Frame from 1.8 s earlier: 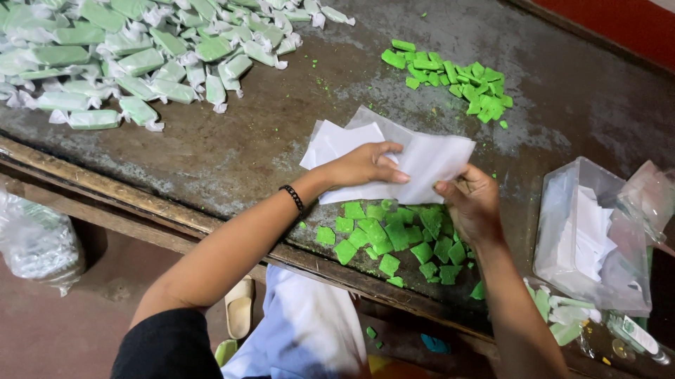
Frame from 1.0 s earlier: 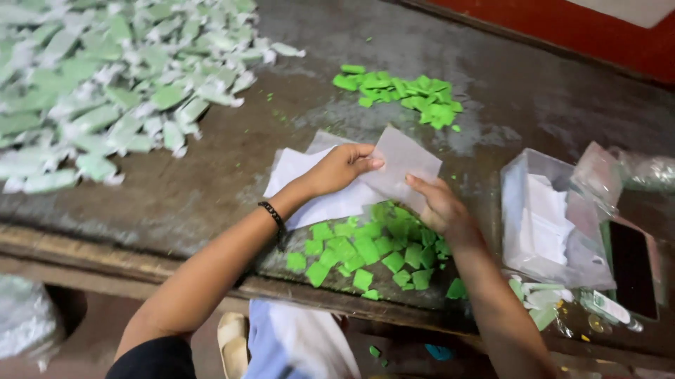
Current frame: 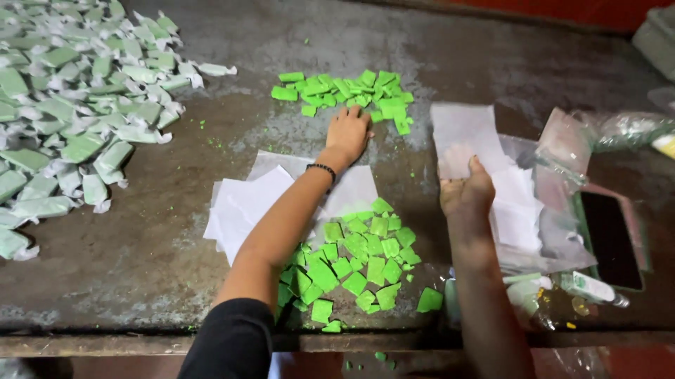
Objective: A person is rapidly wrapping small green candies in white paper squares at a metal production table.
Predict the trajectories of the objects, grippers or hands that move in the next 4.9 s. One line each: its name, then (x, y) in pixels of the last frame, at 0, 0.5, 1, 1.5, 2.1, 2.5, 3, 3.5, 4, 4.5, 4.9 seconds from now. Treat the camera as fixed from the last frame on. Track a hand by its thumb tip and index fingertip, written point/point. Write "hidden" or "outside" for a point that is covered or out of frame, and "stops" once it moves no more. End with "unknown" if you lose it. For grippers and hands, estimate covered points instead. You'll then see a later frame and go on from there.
translucent white paper square: (464, 139) (469, 155) (402, 164) (338, 191) (336, 191) (335, 192) (333, 194) (332, 190) (338, 187) (333, 190) (330, 190)
green candy piece: hidden hidden (386, 150) (334, 195) (333, 196) (331, 197) (336, 194) (330, 195) (334, 187) (326, 193) (329, 198)
left hand: (372, 134)/(366, 121) (376, 123)/(350, 116) (378, 154)/(383, 135) (314, 192)/(295, 137) (320, 197)/(308, 157) (318, 192)/(315, 188) (292, 171)/(287, 210) (318, 194)/(315, 167) (281, 171)/(283, 145) (323, 200)/(313, 195) (323, 200)/(303, 171)
right hand: (481, 147)/(468, 144) (478, 146)/(483, 153) (412, 147)/(393, 148) (339, 192)/(340, 195) (326, 198)/(343, 185) (332, 200)/(344, 186) (345, 194)/(353, 188) (334, 192)/(342, 188) (346, 189)/(352, 193) (333, 194)/(335, 187) (334, 201)/(359, 148)

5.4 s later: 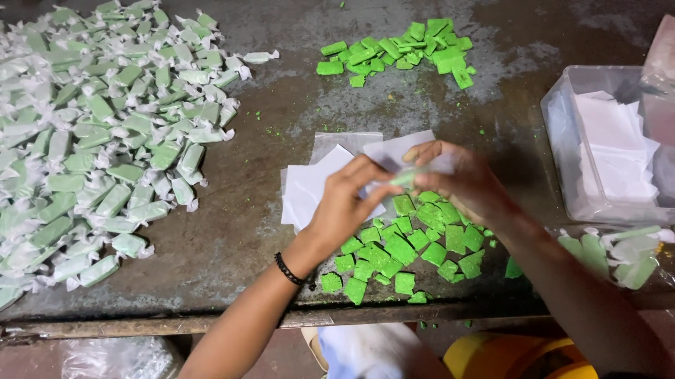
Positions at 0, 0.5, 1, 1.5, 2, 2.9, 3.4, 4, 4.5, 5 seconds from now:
translucent white paper square: (401, 145) (401, 145) (401, 145) (401, 149) (397, 164) (597, 41) (560, 65) (408, 156) (398, 163) (386, 163)
green candy piece: hidden hidden hidden hidden hidden hidden (468, 119) (398, 173) (397, 176) (393, 177)
left hand: (403, 192)/(397, 178) (389, 174)/(388, 185) (335, 137)/(324, 117) (370, 162)/(367, 164) (370, 156)/(369, 163) (457, 89)/(469, 79) (455, 130)/(463, 104) (375, 187)/(356, 124) (384, 190)/(375, 139) (380, 179)/(379, 161)
right hand: (418, 181)/(417, 167) (432, 160)/(439, 160) (465, 119)/(454, 120) (428, 147)/(430, 131) (410, 160)/(424, 164) (602, 74)/(594, 81) (524, 106)/(521, 103) (405, 180)/(410, 171) (407, 177)/(419, 186) (404, 181)/(419, 188)

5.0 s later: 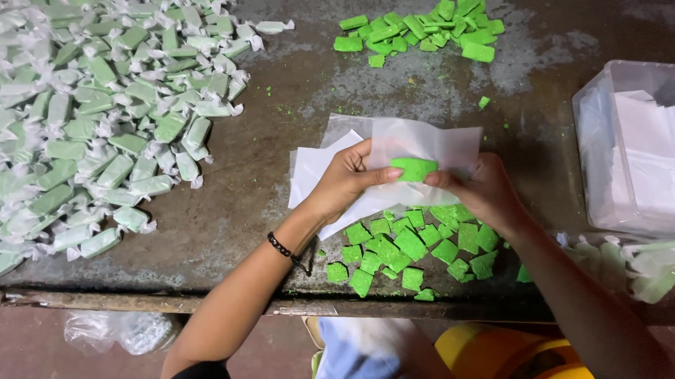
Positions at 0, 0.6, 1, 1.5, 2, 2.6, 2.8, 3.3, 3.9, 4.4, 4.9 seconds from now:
translucent white paper square: (424, 161) (413, 161) (419, 170) (417, 163) (423, 171) (427, 171) (435, 172) hidden hidden hidden hidden
green candy piece: (413, 168) (411, 164) (415, 168) (406, 169) (414, 173) (425, 170) (432, 172) hidden hidden hidden hidden
translucent white paper square: (452, 153) (452, 153) (452, 153) (452, 153) (452, 153) (452, 153) (452, 153) (445, 138) (604, 77) (462, 139) (460, 163)
green candy piece: hidden hidden hidden hidden hidden hidden hidden hidden (481, 36) (426, 140) (431, 164)
left hand: (401, 170)/(400, 151) (401, 167)/(394, 146) (402, 170)/(401, 130) (405, 166)/(393, 164) (412, 189)/(413, 172) (416, 185)/(410, 191) (397, 186)/(407, 189) (413, 148)/(405, 147) (464, 60)/(475, 52) (422, 134)/(427, 132) (432, 195)/(413, 121)
right hand: (425, 174)/(439, 182) (423, 172)/(430, 173) (427, 176)/(435, 167) (431, 186)/(420, 144) (425, 176)/(426, 165) (443, 152)/(455, 149) (448, 145)/(451, 144) (453, 134)/(471, 113) (600, 78)/(595, 83) (431, 139)/(431, 138) (438, 175)/(434, 151)

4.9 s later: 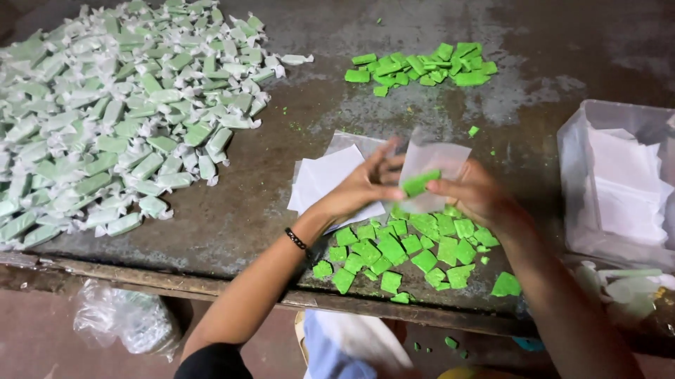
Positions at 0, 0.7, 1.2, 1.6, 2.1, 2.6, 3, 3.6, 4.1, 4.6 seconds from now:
translucent white paper square: (432, 174) (416, 174) (415, 174) (422, 177) (409, 184) (425, 167) (429, 181) hidden hidden hidden
green candy piece: (421, 183) (416, 167) (414, 170) (412, 177) (415, 188) (429, 169) (433, 183) hidden hidden hidden
translucent white paper square: hidden hidden hidden hidden hidden hidden hidden (344, 192) (343, 184) (348, 175)
left hand: (409, 202)/(402, 141) (405, 174)/(397, 177) (396, 166)/(392, 154) (407, 185)/(402, 173) (407, 187)/(408, 173) (407, 184)/(412, 158) (417, 197)/(411, 194) (337, 150)/(328, 146) (321, 146)/(318, 150) (337, 157)/(324, 160)
right hand: (420, 188)/(420, 169) (415, 180)/(432, 181) (416, 176)/(428, 167) (419, 181)/(423, 171) (428, 177)/(423, 173) (451, 158)/(451, 154) (448, 168)/(455, 165) (453, 153)/(442, 151) (450, 154)/(439, 154) (451, 160)/(442, 155)

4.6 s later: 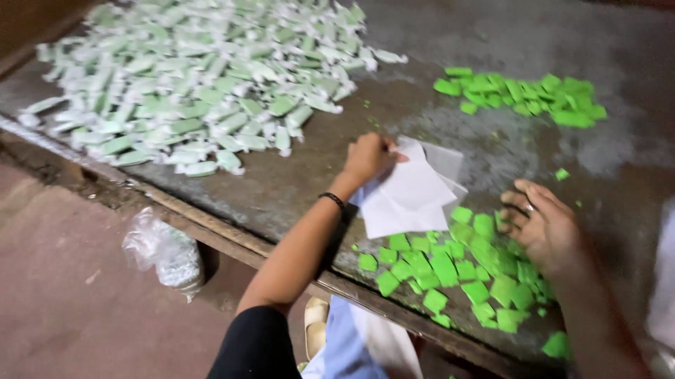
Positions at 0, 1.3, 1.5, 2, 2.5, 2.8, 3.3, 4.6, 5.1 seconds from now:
translucent white paper square: (413, 179) (599, 185) (555, 188) (507, 192) (484, 198) (488, 192) (493, 189) (481, 199) (487, 195)
green candy piece: hidden hidden (486, 119) (504, 178) (487, 198) (495, 193) (489, 188) (478, 199) (478, 195)
left hand: (408, 159)/(393, 159) (471, 107)/(480, 93) (483, 130)/(493, 115) (497, 170)/(495, 170) (471, 196)/(471, 192) (481, 193)/(467, 144) (464, 170)/(467, 139) (478, 196)/(483, 174) (479, 195)/(482, 188)
right hand: (530, 193)/(520, 185) (585, 183)/(591, 179) (565, 175)/(560, 174) (531, 192)/(520, 187) (502, 194)/(494, 201) (503, 194)/(504, 191) (493, 194)/(505, 187) (481, 214)/(495, 207) (494, 193)/(508, 192)

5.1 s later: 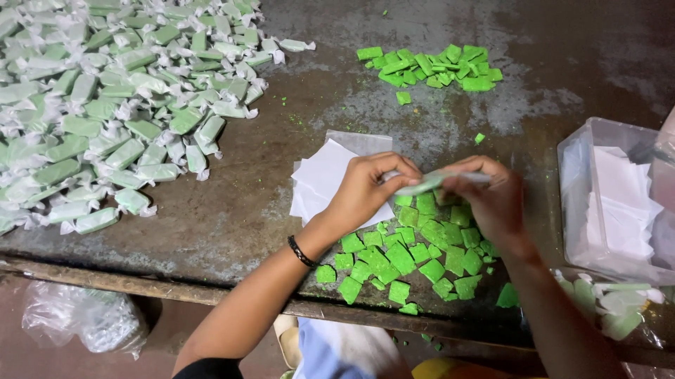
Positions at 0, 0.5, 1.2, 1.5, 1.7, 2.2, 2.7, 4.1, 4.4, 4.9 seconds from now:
green candy piece: (420, 185) (433, 176) (428, 177) hidden hidden hidden hidden hidden hidden hidden
translucent white paper square: hidden hidden hidden (342, 192) (336, 182) (326, 167) (366, 133) (439, 154) (443, 163) (417, 184)
green candy piece: hidden hidden hidden hidden hidden hidden hidden (419, 179) (406, 173) (410, 194)
left hand: (421, 187)/(422, 180) (424, 185)/(430, 165) (397, 183)/(403, 181) (313, 143)/(296, 119) (318, 158)/(311, 151) (301, 143)/(292, 142) (338, 143)/(357, 135) (415, 173)/(417, 163) (399, 173)/(399, 162) (405, 190)/(405, 178)
right hand: (434, 181)/(445, 176) (453, 172)/(445, 168) (453, 169)/(454, 159) (457, 166)/(448, 158) (449, 169)/(441, 162) (446, 171)/(436, 166) (430, 185)/(450, 144) (438, 197)/(440, 154) (489, 141)/(478, 125) (420, 191)/(421, 192)

